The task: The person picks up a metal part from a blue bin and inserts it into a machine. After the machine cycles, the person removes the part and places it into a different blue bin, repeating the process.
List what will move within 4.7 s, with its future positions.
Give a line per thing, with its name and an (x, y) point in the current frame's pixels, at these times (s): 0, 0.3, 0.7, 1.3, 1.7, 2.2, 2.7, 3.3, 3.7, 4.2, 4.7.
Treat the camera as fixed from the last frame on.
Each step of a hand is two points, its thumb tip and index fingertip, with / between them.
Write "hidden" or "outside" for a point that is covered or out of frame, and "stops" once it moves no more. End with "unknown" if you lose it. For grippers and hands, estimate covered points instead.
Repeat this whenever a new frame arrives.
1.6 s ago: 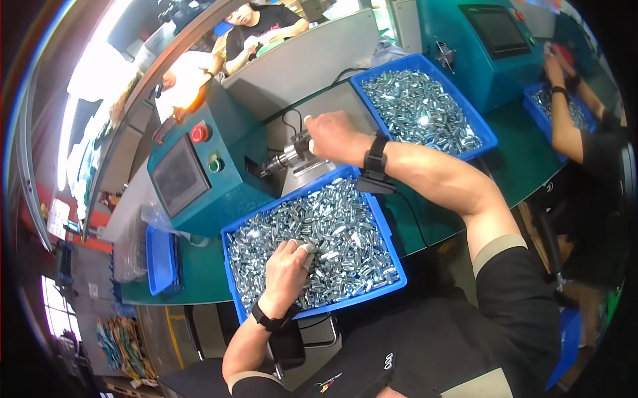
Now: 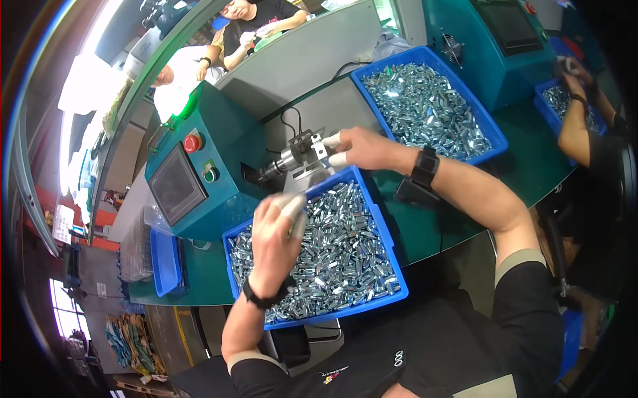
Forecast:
sliding metal fixture block: (319, 149) (306, 156) (304, 157) (307, 158) (328, 143) (325, 147) (322, 151) (322, 151) (322, 151) (324, 150) (310, 152)
small silver metal part: hidden hidden hidden hidden hidden hidden hidden (298, 233) (310, 138) hidden hidden
left hand: (303, 215)/(304, 196) (301, 289)/(300, 278) (301, 298)/(294, 288) (302, 299)/(295, 289) (304, 289)/(299, 276) (304, 270)/(307, 264) (299, 272)/(304, 263) (304, 242)/(303, 234) (305, 143)/(305, 135) (302, 153)/(306, 145) (291, 194)/(291, 176)
right hand: (330, 161)/(321, 146) (321, 156)/(312, 152) (316, 156)/(307, 152) (318, 154)/(312, 153) (322, 127)/(326, 123) (311, 131)/(314, 112) (425, 117)/(427, 99) (337, 124)/(334, 113) (339, 125)/(338, 115) (335, 145)/(332, 134) (325, 161)/(321, 152)

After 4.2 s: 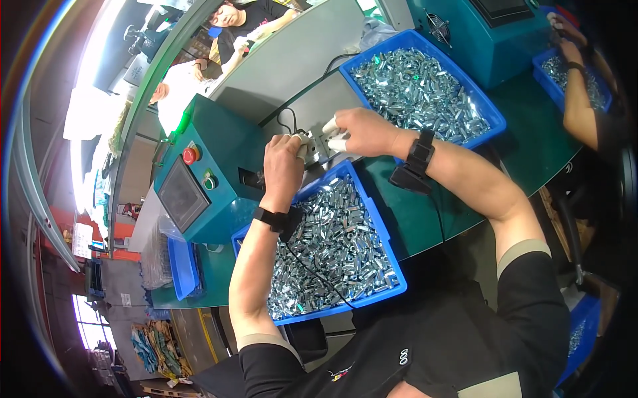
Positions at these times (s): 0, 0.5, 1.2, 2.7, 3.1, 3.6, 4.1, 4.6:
sliding metal fixture block: (320, 146) (308, 149) (300, 158) hidden (321, 148) (321, 148) (313, 149) (302, 152)
left hand: (300, 151)/(304, 143) (290, 193)/(288, 175) (297, 250)/(295, 237) (303, 211)/(298, 203) (296, 149)/(298, 142) (298, 152)/(302, 148) (302, 153)/(308, 142) (288, 234)/(287, 217)
right hand: (331, 141)/(328, 129) (323, 157)/(320, 149) (314, 163)/(308, 153) (305, 135)/(307, 121) (397, 100)/(397, 77) (346, 153)/(340, 128) (321, 155)/(320, 140) (313, 147)/(309, 148)

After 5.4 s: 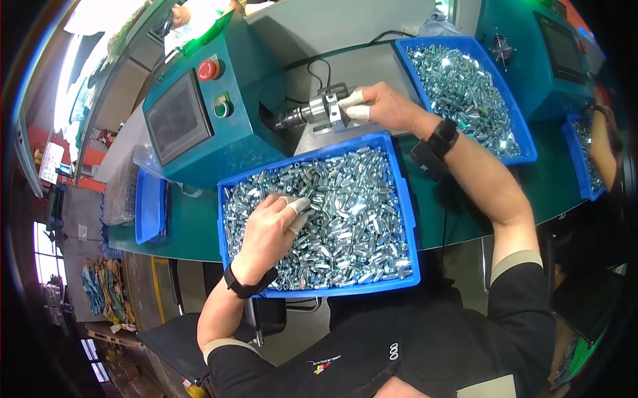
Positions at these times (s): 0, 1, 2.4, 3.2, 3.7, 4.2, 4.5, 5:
sliding metal fixture block: (333, 111) hidden (362, 114) (336, 111) (335, 111) (335, 112) (360, 112) (360, 111)
left hand: (302, 219)/(307, 203) (328, 205)/(325, 198) (340, 104)/(343, 102) (309, 178)/(314, 164) (302, 209)/(307, 194) (324, 218)/(330, 207) (323, 219)/(324, 212) (327, 199)/(331, 189)
right hand: (349, 114)/(339, 109) (344, 89)/(352, 78) (373, 124)/(374, 100) (351, 115)/(344, 107) (348, 115)/(338, 107) (349, 114)/(338, 106) (352, 97)/(356, 95) (345, 88)/(348, 77)

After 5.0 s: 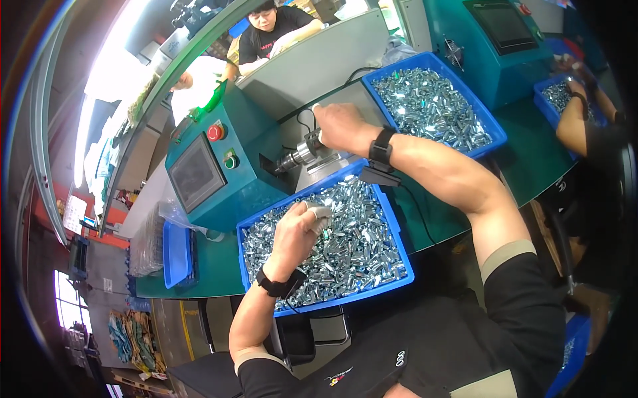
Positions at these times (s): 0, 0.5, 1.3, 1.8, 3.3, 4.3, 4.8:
small silver metal part: hidden (325, 208) (326, 241) (280, 285) (284, 285) (290, 271) (299, 263)
left hand: (324, 223)/(326, 214) (321, 215)/(320, 205) (326, 249)/(326, 238) (286, 288)/(277, 278) (286, 290)/(280, 281) (292, 281)/(287, 272) (296, 270)/(294, 260)
right hand: (325, 130)/(325, 119) (336, 125)/(339, 118) (321, 124)/(318, 119) (322, 135)/(301, 130) (329, 136)/(314, 135) (425, 111)/(421, 102) (358, 214)/(347, 206)

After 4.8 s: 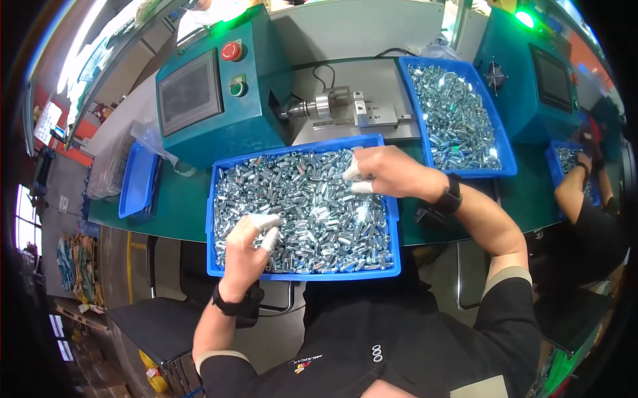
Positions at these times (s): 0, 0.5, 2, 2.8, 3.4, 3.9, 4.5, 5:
sliding metal fixture block: (360, 109) (360, 109) (360, 109) (339, 108) (338, 109) (338, 109) (350, 109) (360, 108)
left hand: (273, 230)/(275, 218) (318, 207)/(322, 196) (343, 105)/(346, 105) (297, 185)/(307, 166) (309, 198)/(316, 182) (335, 202)/(334, 194) (334, 197)/(337, 188) (334, 194)/(343, 181)
right hand: (358, 188)/(349, 176) (357, 184)/(351, 170) (381, 139)/(378, 126) (351, 118)/(342, 107) (349, 116)/(338, 107) (349, 109)/(346, 109) (347, 97)/(357, 85) (431, 103)/(439, 88)

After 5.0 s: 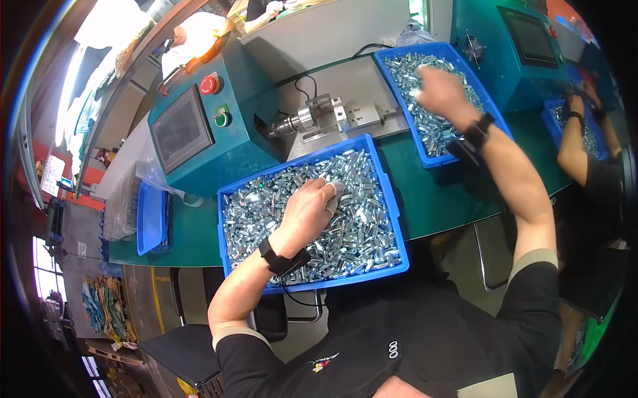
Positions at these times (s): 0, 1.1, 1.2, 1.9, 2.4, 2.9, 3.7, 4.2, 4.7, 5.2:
sliding metal fixture block: (341, 116) (341, 116) (341, 116) (341, 116) (334, 116) (319, 121) (321, 121) (322, 121) (319, 120) (339, 118)
small silver metal part: hidden (343, 145) (339, 127) hidden hidden hidden hidden hidden hidden hidden
left hand: (334, 203)/(340, 189) (339, 153)/(346, 136) (335, 135)/(339, 122) (320, 117)/(324, 112) (305, 156)/(317, 130) (306, 214)/(309, 193) (327, 219)/(330, 201) (329, 222)/(333, 204) (335, 216)/(338, 199) (335, 209)/(335, 200)
right hand: (413, 92)/(417, 76) (353, 152)/(354, 161) (357, 151)/(357, 158) (358, 164)/(353, 160) (338, 128)/(335, 121) (331, 128)/(322, 119) (331, 130)/(322, 119) (332, 132)/(322, 120) (330, 133)/(320, 120) (337, 105)/(341, 102)

